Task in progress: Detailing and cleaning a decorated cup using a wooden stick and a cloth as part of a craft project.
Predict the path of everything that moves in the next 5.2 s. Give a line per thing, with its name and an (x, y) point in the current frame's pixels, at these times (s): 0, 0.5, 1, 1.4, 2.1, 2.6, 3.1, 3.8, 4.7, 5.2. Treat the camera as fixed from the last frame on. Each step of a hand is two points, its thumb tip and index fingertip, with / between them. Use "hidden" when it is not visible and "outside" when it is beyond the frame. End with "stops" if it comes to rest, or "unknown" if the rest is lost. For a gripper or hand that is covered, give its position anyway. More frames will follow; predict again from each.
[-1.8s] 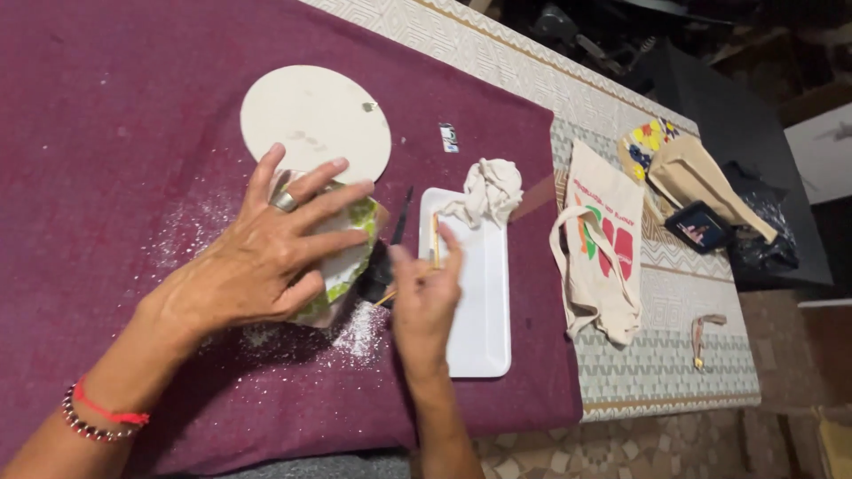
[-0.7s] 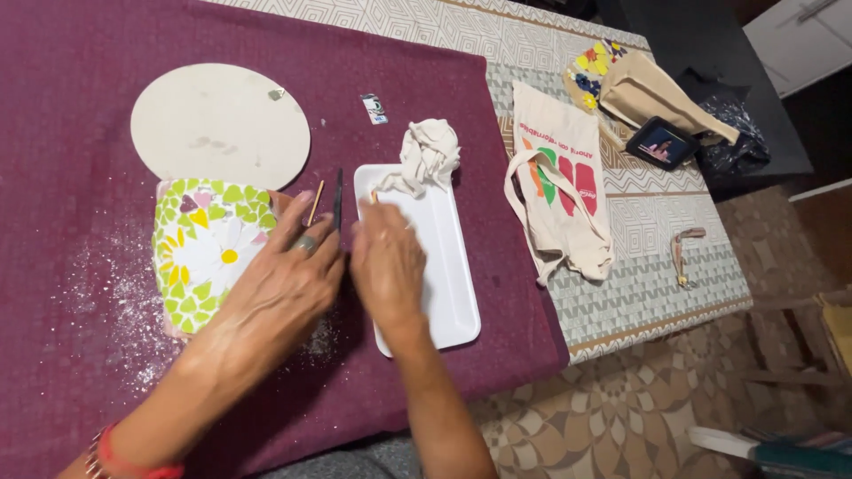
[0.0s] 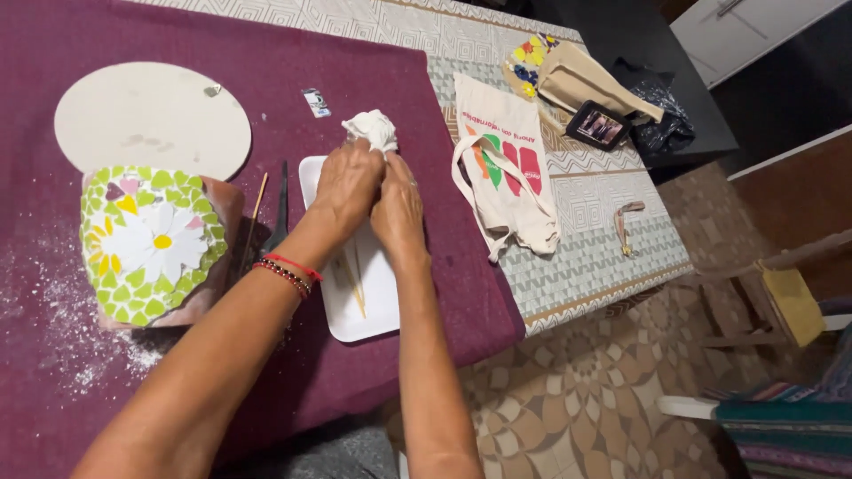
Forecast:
white cloth rag: (373, 132) (334, 145) (318, 186) (307, 218) (306, 231) (260, 242) (253, 236) (192, 268) (226, 253) (192, 262)
white foam tray: (351, 259) (351, 259) (351, 259) (351, 259) (365, 233) (348, 234) stops
left hand: (373, 177)/(369, 168) (347, 175)/(353, 172) (322, 225)/(325, 211) (317, 240)/(315, 232) (289, 241)/(301, 226) (169, 197)/(195, 169) (209, 217)/(236, 198) (104, 177)/(139, 219) (204, 240)/(186, 190) (168, 187)/(190, 166)
right hand: (387, 198)/(381, 161) (361, 201)/(360, 166) (335, 232)/(356, 192) (316, 256)/(320, 238) (308, 174)/(365, 127) (285, 201)/(281, 196) (276, 199)/(262, 183) (219, 320)/(236, 305) (289, 176)/(283, 139) (194, 279)/(211, 253)

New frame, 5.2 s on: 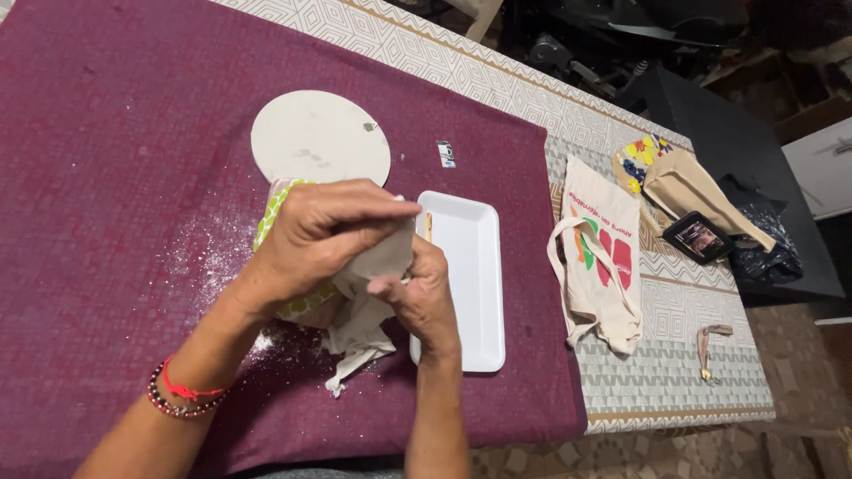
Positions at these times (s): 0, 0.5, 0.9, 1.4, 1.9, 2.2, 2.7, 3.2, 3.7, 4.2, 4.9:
white cloth rag: (373, 282) (387, 278) (413, 287) (412, 264) (373, 286) (407, 273) (370, 253) (362, 244) (351, 253) (350, 267) (348, 267)
daisy mosaic cup: (282, 220) (282, 220) (282, 220) (282, 220) (282, 220) (282, 220) (320, 256) (319, 248) stops
left hand: (394, 221)/(418, 209) (407, 273)/(394, 202) (391, 298)/(401, 287) (394, 268)/(407, 262) (401, 230)/(394, 228) (396, 251)/(385, 240) (298, 218)/(309, 181) (327, 250)/(321, 189) stops
right hand: (361, 294)/(367, 272) (439, 272)/(381, 252) (484, 262)/(456, 182) (426, 233)/(446, 199) (391, 278)/(378, 278) (414, 270)/(400, 220) (377, 250)/(366, 229) (368, 243)/(360, 233) (345, 253)/(348, 241) (352, 270)/(345, 261) (346, 264)/(350, 253)

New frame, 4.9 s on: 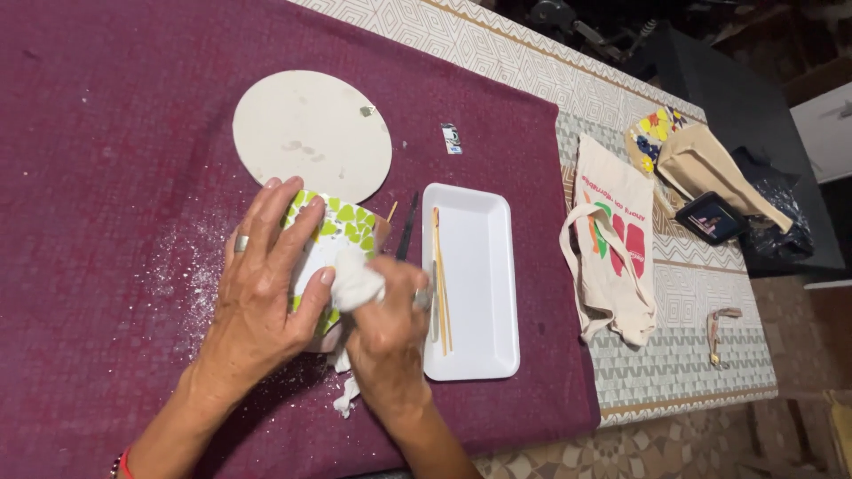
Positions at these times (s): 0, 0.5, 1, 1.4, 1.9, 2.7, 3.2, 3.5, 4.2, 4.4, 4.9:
white cloth rag: (354, 286) (367, 268) (349, 301) (365, 280) (369, 248) (379, 241) (383, 258) (365, 253) (360, 261) (357, 257) (372, 257)
daisy mosaic cup: (326, 263) (308, 273) (304, 270) (300, 275) (322, 285) (339, 279) (334, 274) (326, 281) (300, 269) stops
left hand: (327, 271)/(316, 202) (300, 266)/(326, 202) (306, 273)/(339, 206) (320, 268)/(303, 191) (323, 265)/(286, 190) (338, 271)/(297, 196) (334, 269)/(291, 189) (338, 275)/(296, 199) (343, 276)/(274, 206) (337, 282)/(281, 206) (371, 298)/(285, 211)
right hand: (351, 283)/(355, 270) (361, 261)/(376, 257) (323, 304)/(349, 304) (371, 289)/(387, 303) (380, 258)/(361, 241) (398, 259)/(371, 250) (396, 267)/(375, 253) (363, 261)/(363, 253) (353, 261)/(373, 260) (353, 259)/(365, 255) (378, 257)/(383, 255)

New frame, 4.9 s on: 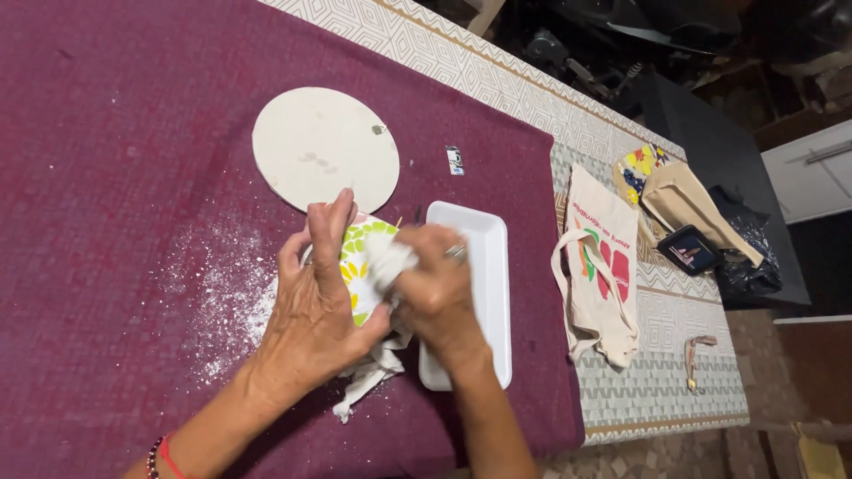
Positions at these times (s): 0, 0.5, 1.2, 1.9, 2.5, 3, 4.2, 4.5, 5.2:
white cloth rag: (386, 266) (387, 285) (403, 277) (399, 273) (361, 336) (368, 336) (392, 305) (377, 319) (383, 316)
daisy mosaic cup: (357, 273) (363, 274) (370, 276) (365, 276) (366, 281) stops
left hand: (383, 305)/(320, 218) (381, 312)/(323, 218) (386, 303)/(330, 218) (385, 315)/(324, 217) (377, 359)/(327, 207) (365, 364)/(339, 209) (367, 351)/(346, 211) (349, 351)/(347, 210) (358, 349)/(342, 210)
right hand: (392, 266)/(397, 265) (382, 288)/(381, 271) (399, 284)/(404, 264) (396, 284)/(399, 266) (352, 340)/(372, 335) (349, 364)/(372, 338) (406, 313)/(399, 316) (367, 333)/(367, 325) (383, 330)/(377, 321)

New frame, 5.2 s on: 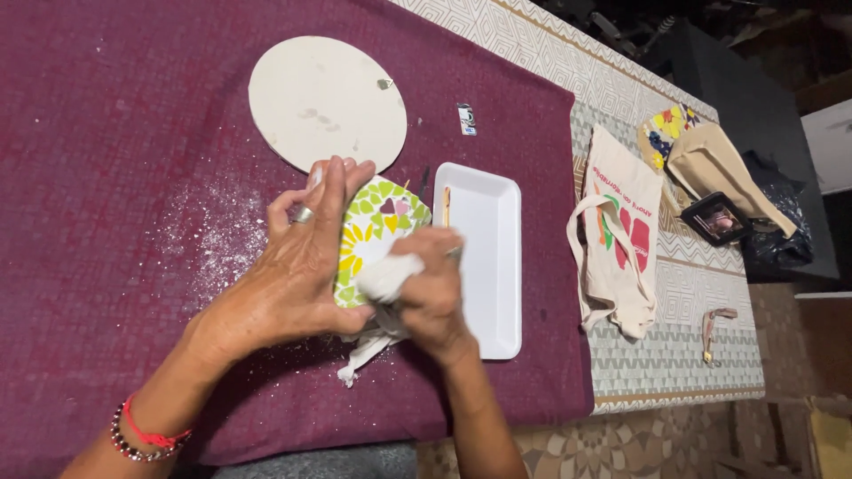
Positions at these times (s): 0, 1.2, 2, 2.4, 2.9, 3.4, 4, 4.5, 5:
white cloth rag: (386, 281) (417, 263) (412, 268) (380, 288) (373, 295) (382, 278) (386, 254) (398, 253) (396, 251)
daisy mosaic cup: (374, 242) (373, 244) (369, 240) (353, 236) (336, 233) (334, 230) (336, 233) stops
left hand: (361, 316)/(338, 163) (369, 316)/(336, 162) (368, 318)/(328, 159) (350, 326)/(306, 149) (331, 321)/(286, 140) (315, 314)/(284, 139) (314, 313)/(304, 142) stops
right hand: (386, 295)/(380, 286) (441, 276)/(428, 263) (419, 272)/(411, 274) (357, 285)/(378, 275) (346, 297)/(357, 281) (381, 270)/(384, 268) (391, 258)/(381, 281) (386, 260)/(381, 246) (395, 258)/(385, 256)

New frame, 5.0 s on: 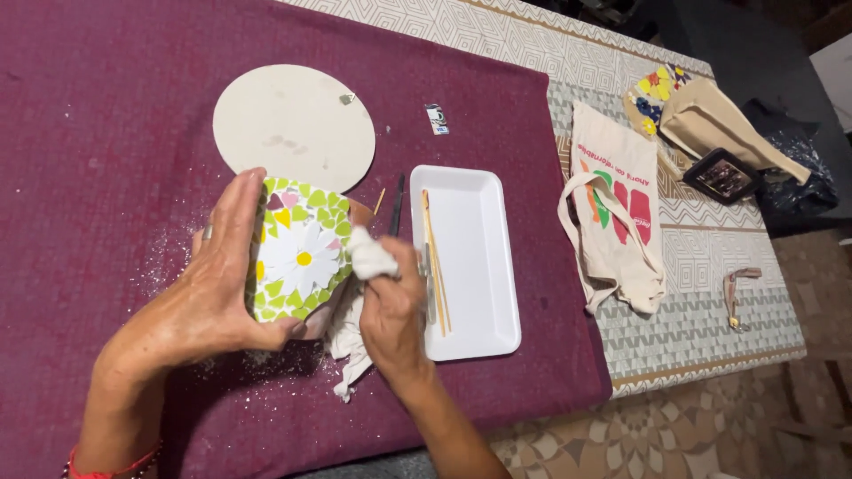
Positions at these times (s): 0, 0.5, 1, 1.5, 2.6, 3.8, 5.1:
white cloth rag: (367, 261) (368, 282) (349, 324) (316, 350) (311, 352) (360, 336) (358, 279)
daisy mosaic cup: (304, 253) (302, 255) (298, 254) (298, 255) (309, 256) (312, 264) (315, 270)
left hand: (293, 336)/(255, 173) (299, 337)/(255, 172) (299, 337)/(254, 176) (304, 287)/(275, 175) (318, 294)/(298, 188) (320, 282)/(300, 187) (281, 231)/(256, 163)
right hand: (367, 267)/(357, 267) (353, 297)/(344, 298) (322, 337)/(339, 318) (290, 369)/(303, 355) (297, 363)/(311, 351) (340, 331)/(351, 327) (341, 270)/(354, 251)

